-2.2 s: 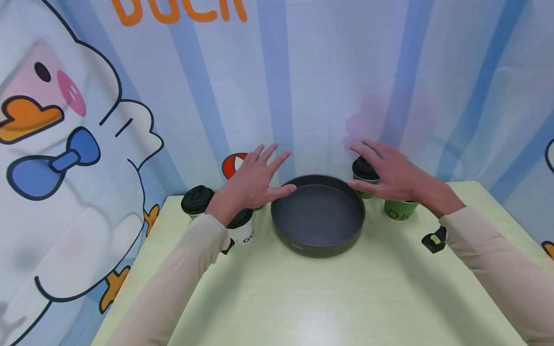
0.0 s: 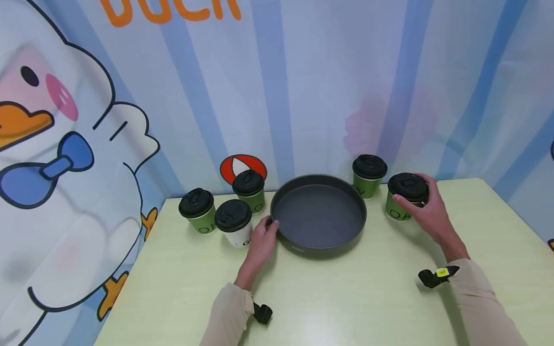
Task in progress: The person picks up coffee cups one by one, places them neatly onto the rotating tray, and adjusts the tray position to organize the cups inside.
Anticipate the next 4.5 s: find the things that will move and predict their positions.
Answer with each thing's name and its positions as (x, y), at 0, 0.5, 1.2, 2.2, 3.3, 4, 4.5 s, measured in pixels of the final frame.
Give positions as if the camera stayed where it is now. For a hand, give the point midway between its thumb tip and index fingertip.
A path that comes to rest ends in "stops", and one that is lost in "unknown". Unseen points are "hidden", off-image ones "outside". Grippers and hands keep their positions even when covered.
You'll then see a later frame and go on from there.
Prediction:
green coffee cup with black lid: (404, 197) (406, 185) (345, 184) (289, 217) (289, 206) stops
right hand: (396, 183) (399, 172) (345, 169) (295, 205) (361, 199) (354, 221) (353, 213)

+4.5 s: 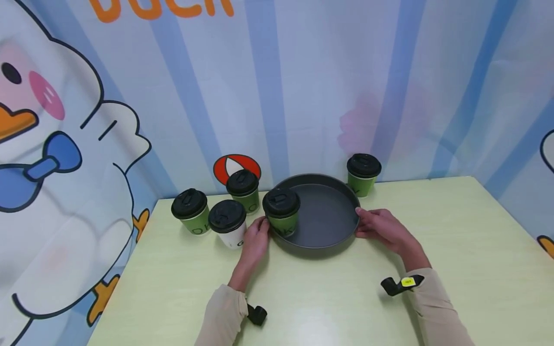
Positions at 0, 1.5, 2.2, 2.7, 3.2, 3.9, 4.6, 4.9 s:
green coffee cup with black lid: (363, 175) (363, 175) (363, 175) (363, 175) (359, 175) (354, 148) (308, 183) (297, 201)
right hand: (348, 213) (349, 216) (361, 192) (359, 166) (351, 165) (347, 141) (305, 170) (294, 188)

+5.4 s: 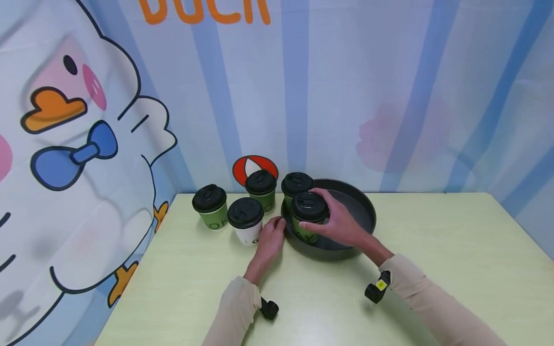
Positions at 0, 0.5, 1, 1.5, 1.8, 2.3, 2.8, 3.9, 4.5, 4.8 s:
right hand: (302, 204) (299, 208) (326, 192) (364, 202) (363, 214) (363, 226) (362, 221) stops

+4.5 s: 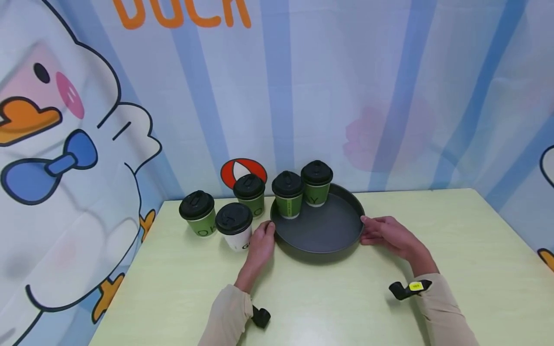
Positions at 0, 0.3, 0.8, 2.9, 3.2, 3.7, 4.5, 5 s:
white coffee cup with black lid: (235, 227) (235, 227) (235, 227) (232, 224) (243, 207) (280, 201) (285, 219) (286, 221)
right hand: (353, 219) (354, 219) (357, 191) (226, 212) (238, 197) (273, 191) (279, 208) (280, 212)

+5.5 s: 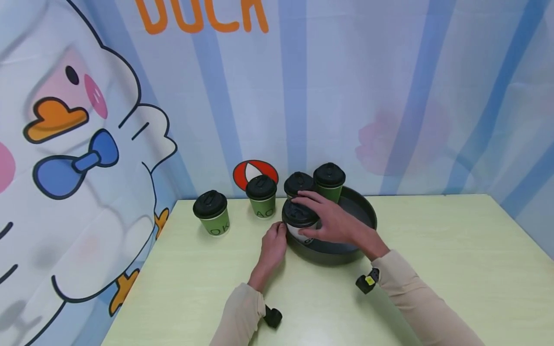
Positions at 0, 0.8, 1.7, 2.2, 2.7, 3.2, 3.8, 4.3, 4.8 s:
white coffee cup with black lid: (301, 221) (310, 209) stops
right hand: (294, 213) (295, 214) (346, 204) (363, 211) (364, 219) stops

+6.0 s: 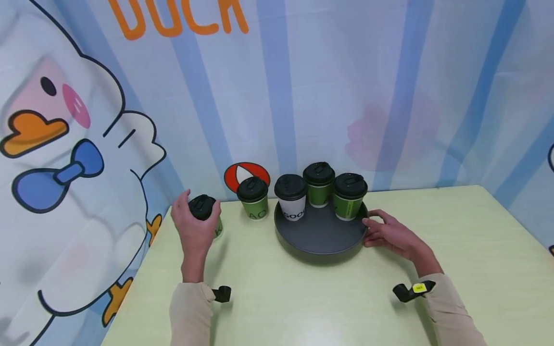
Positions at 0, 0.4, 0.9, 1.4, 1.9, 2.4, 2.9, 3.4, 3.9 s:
green coffee cup with black lid: (205, 216) (204, 216) (204, 208) (244, 199) (280, 209) (292, 218) (296, 222) stops
left hand: (210, 195) (205, 204) (207, 196) (246, 188) (279, 195) (292, 202) (294, 208) (274, 201) (276, 220)

